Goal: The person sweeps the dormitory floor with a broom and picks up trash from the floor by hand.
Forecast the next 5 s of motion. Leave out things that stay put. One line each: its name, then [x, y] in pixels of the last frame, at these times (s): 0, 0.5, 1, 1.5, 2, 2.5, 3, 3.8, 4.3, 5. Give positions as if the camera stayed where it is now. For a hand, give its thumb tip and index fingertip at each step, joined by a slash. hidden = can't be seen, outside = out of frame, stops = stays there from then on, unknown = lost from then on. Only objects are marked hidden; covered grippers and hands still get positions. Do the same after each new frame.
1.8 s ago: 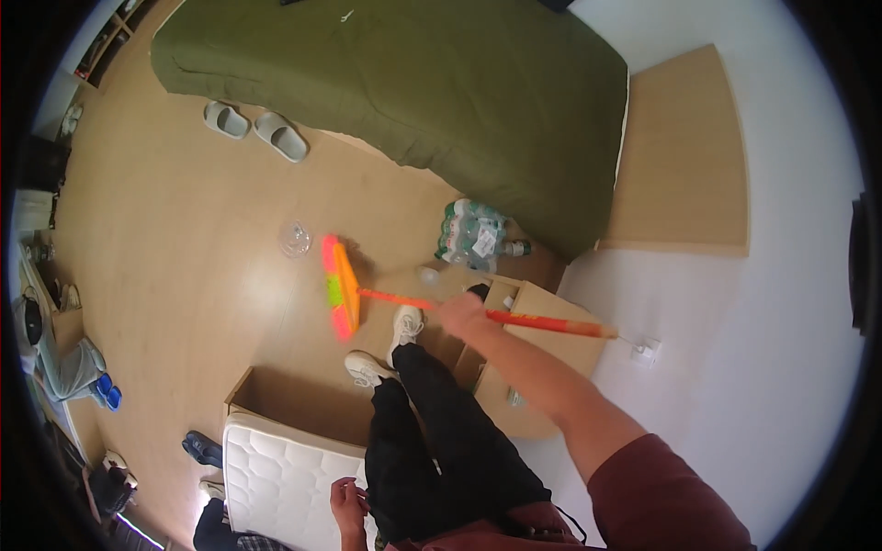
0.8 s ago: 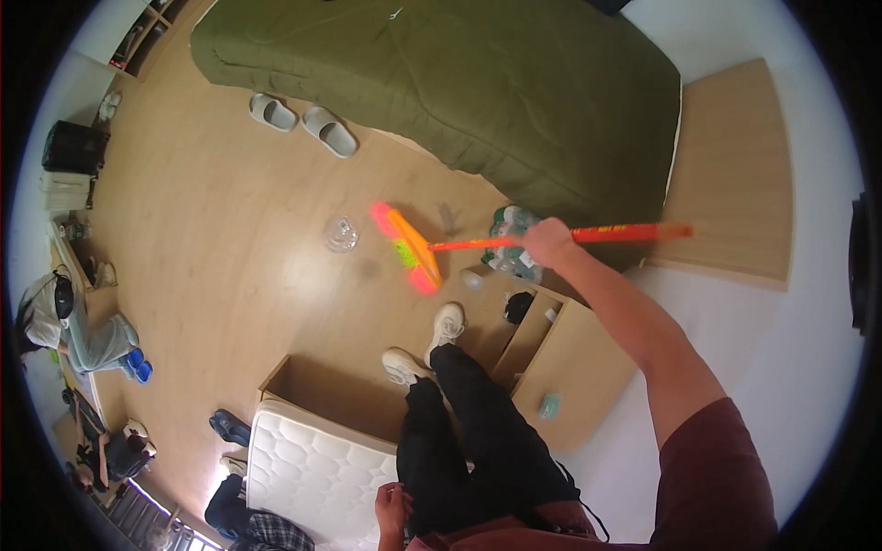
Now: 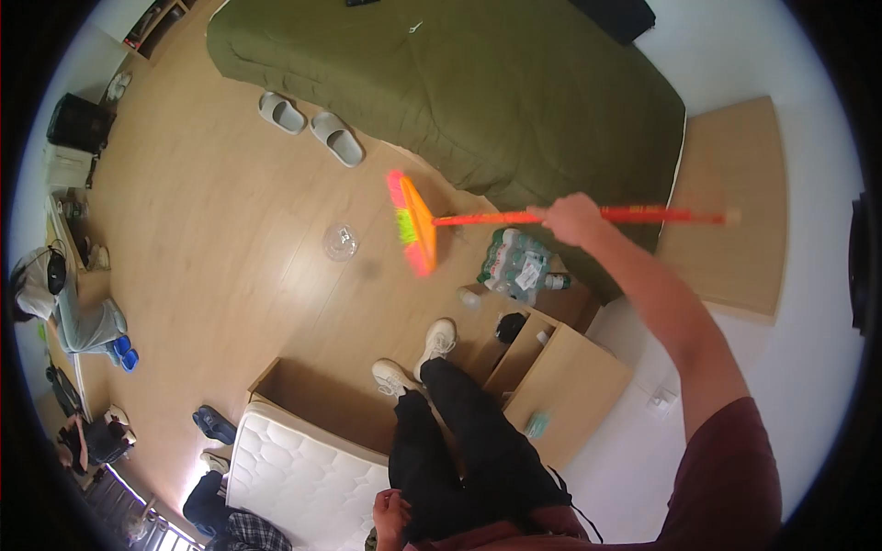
orange broom with pink and green bristles: [489, 218] [490, 269] [481, 279] [363, 297] [377, 275] [459, 255] [434, 282] [440, 333] [418, 331] [406, 332]
left hand: [397, 495]/[401, 493] [396, 491]/[402, 491] [399, 491]/[400, 489] [394, 476]/[398, 473] [340, 470]/[344, 468] [347, 466]/[350, 464] [345, 468]/[348, 466] [350, 471]/[354, 470] [333, 456]/[334, 456] [319, 460]/[324, 457]
right hand: [554, 226]/[538, 215] [535, 301]/[532, 287] [517, 325]/[517, 316] [415, 339]/[404, 316] [408, 291]/[406, 279] [514, 281]/[501, 262] [497, 324]/[483, 298] [487, 380]/[486, 362] [472, 382]/[467, 369] [451, 373]/[454, 371]

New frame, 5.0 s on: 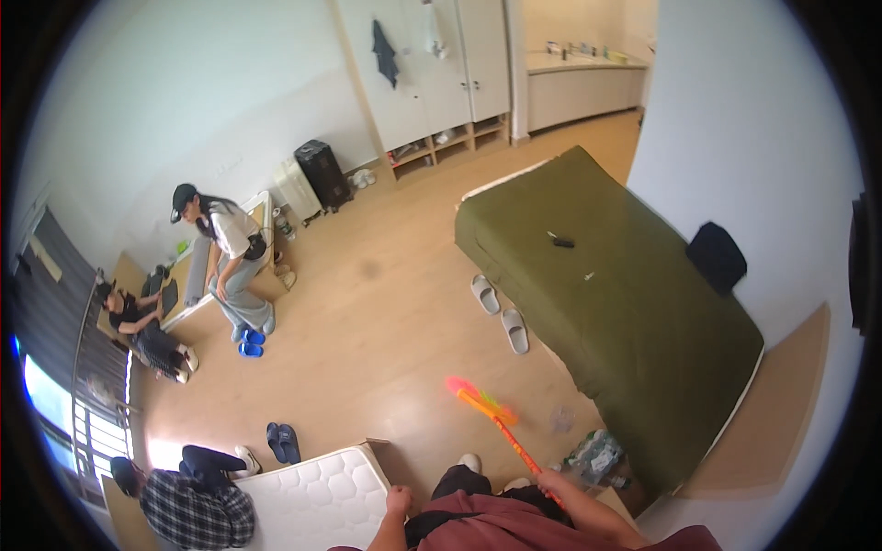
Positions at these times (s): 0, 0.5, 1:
orange broom with pink and green bristles: [517, 444] [455, 445] [376, 415]
left hand: [410, 489]/[412, 491] [389, 479]/[393, 482] [404, 414]/[413, 419]
right hand: [529, 475]/[530, 478] [484, 468]/[491, 468] [392, 429]/[391, 426]

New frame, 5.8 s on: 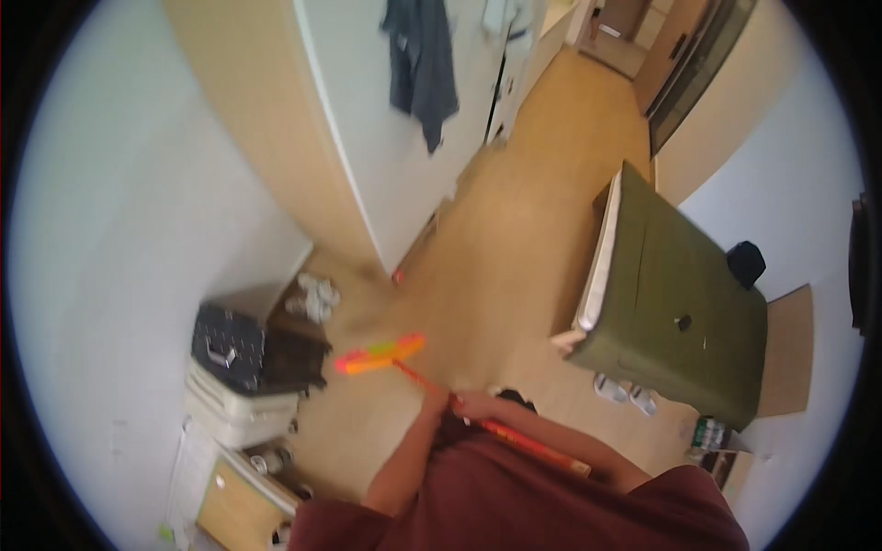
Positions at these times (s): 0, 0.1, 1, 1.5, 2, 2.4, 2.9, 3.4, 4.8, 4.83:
orange broom with pink and green bristles: [422, 382] [423, 389] [459, 343] [534, 240] [554, 176] [574, 133] [614, 118] [635, 111] [588, 56] [588, 55]
left hand: [450, 385]/[452, 389] [446, 395]/[450, 400] [470, 359]/[471, 368] [541, 261]/[541, 267] [562, 194]/[562, 200] [577, 137]/[577, 145] [628, 106]/[623, 114] [632, 94]/[633, 97] [597, 50]/[598, 52] [599, 50]/[601, 53]

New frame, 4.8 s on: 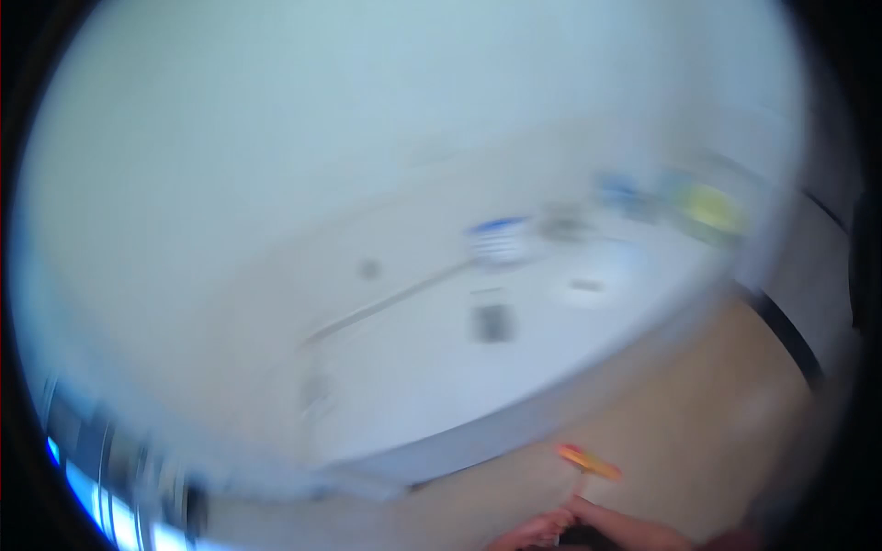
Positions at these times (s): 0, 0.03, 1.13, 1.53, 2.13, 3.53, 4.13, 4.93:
orange broom with pink and green bristles: [577, 489] [575, 488] outside [315, 543] [268, 543] [197, 504] [187, 507] [179, 506]
left hand: [560, 517]/[569, 517] [569, 520]/[579, 520] outside outside outside [172, 514]/[175, 514] [164, 510]/[167, 510] [153, 513]/[155, 513]
right hand: [538, 519]/[546, 521] [541, 522]/[549, 524] outside/[406, 550] [341, 544]/[339, 538] [282, 541]/[283, 536] [202, 510]/[205, 507] [190, 514]/[192, 509] [178, 495]/[180, 497]

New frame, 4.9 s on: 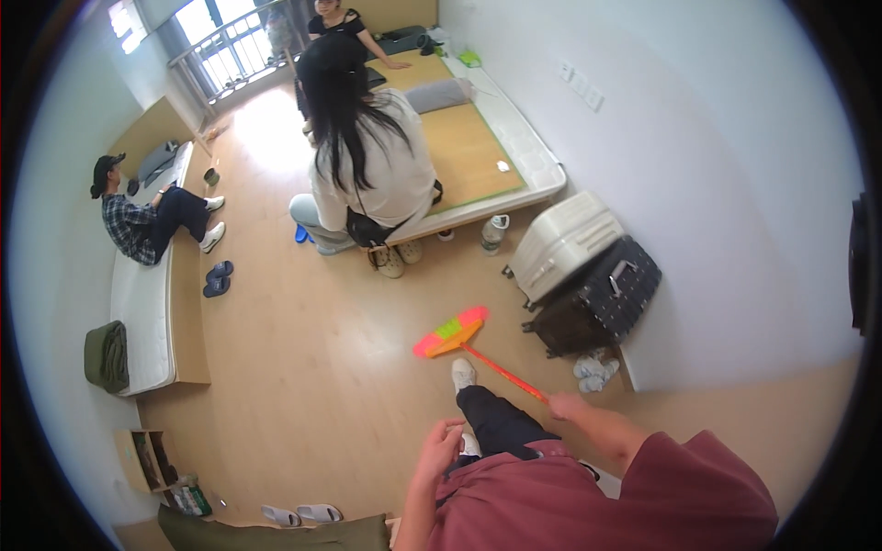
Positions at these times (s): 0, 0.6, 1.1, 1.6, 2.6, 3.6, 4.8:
orange broom with pink and green bristles: [507, 375] [405, 328] [342, 330] [260, 322] [178, 313] [165, 263] [158, 270]
left hand: [459, 428]/[465, 423] [433, 356]/[438, 355] [355, 343]/[362, 343] [239, 372]/[245, 368] [165, 312]/[170, 317] [128, 289]/[133, 289] [118, 302]/[125, 302]
right hand: [559, 410]/[545, 391] [451, 345]/[435, 338] [394, 339]/[389, 334] [288, 328]/[289, 323] [181, 326]/[188, 325] [166, 279]/[165, 279] [156, 285]/[155, 287]

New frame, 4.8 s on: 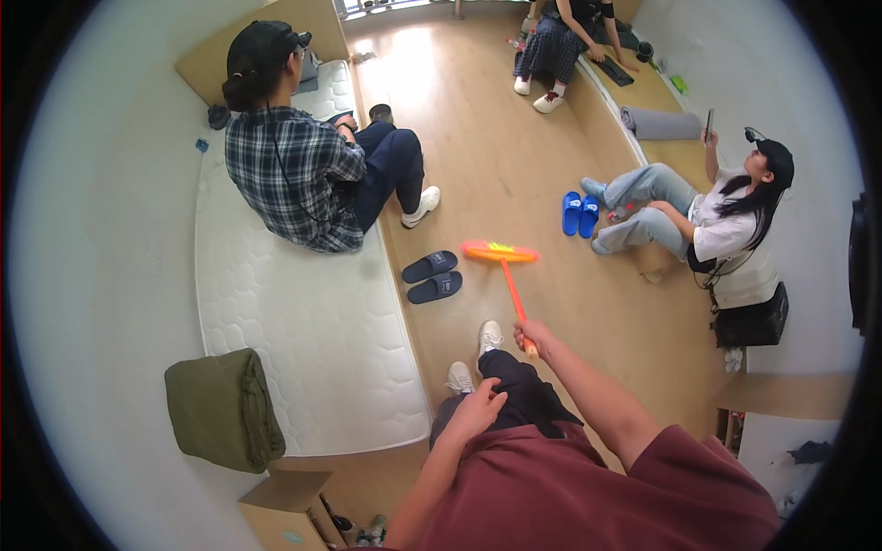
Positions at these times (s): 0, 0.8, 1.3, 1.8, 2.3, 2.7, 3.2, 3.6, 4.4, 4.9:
orange broom with pink and green bristles: [515, 298] [529, 317] [519, 362] [538, 349] [513, 342] [526, 335] [510, 279] [517, 311] [581, 388] [621, 496]
left hand: [505, 397]/[497, 386] [504, 400]/[497, 389] [513, 400]/[507, 386] [514, 399]/[506, 387] [516, 393]/[508, 381] [514, 391]/[507, 377] [498, 392]/[490, 382] [501, 400]/[493, 389] [572, 457]/[561, 456] [600, 522]/[594, 521]
right hand: [513, 326]/[517, 330] [539, 360]/[542, 365] [530, 401]/[533, 405] [549, 394]/[552, 398] [527, 381]/[530, 384] [541, 378]/[544, 382] [513, 315]/[514, 320] [520, 347]/[521, 354] [551, 420]/[546, 423] [600, 499]/[594, 499]

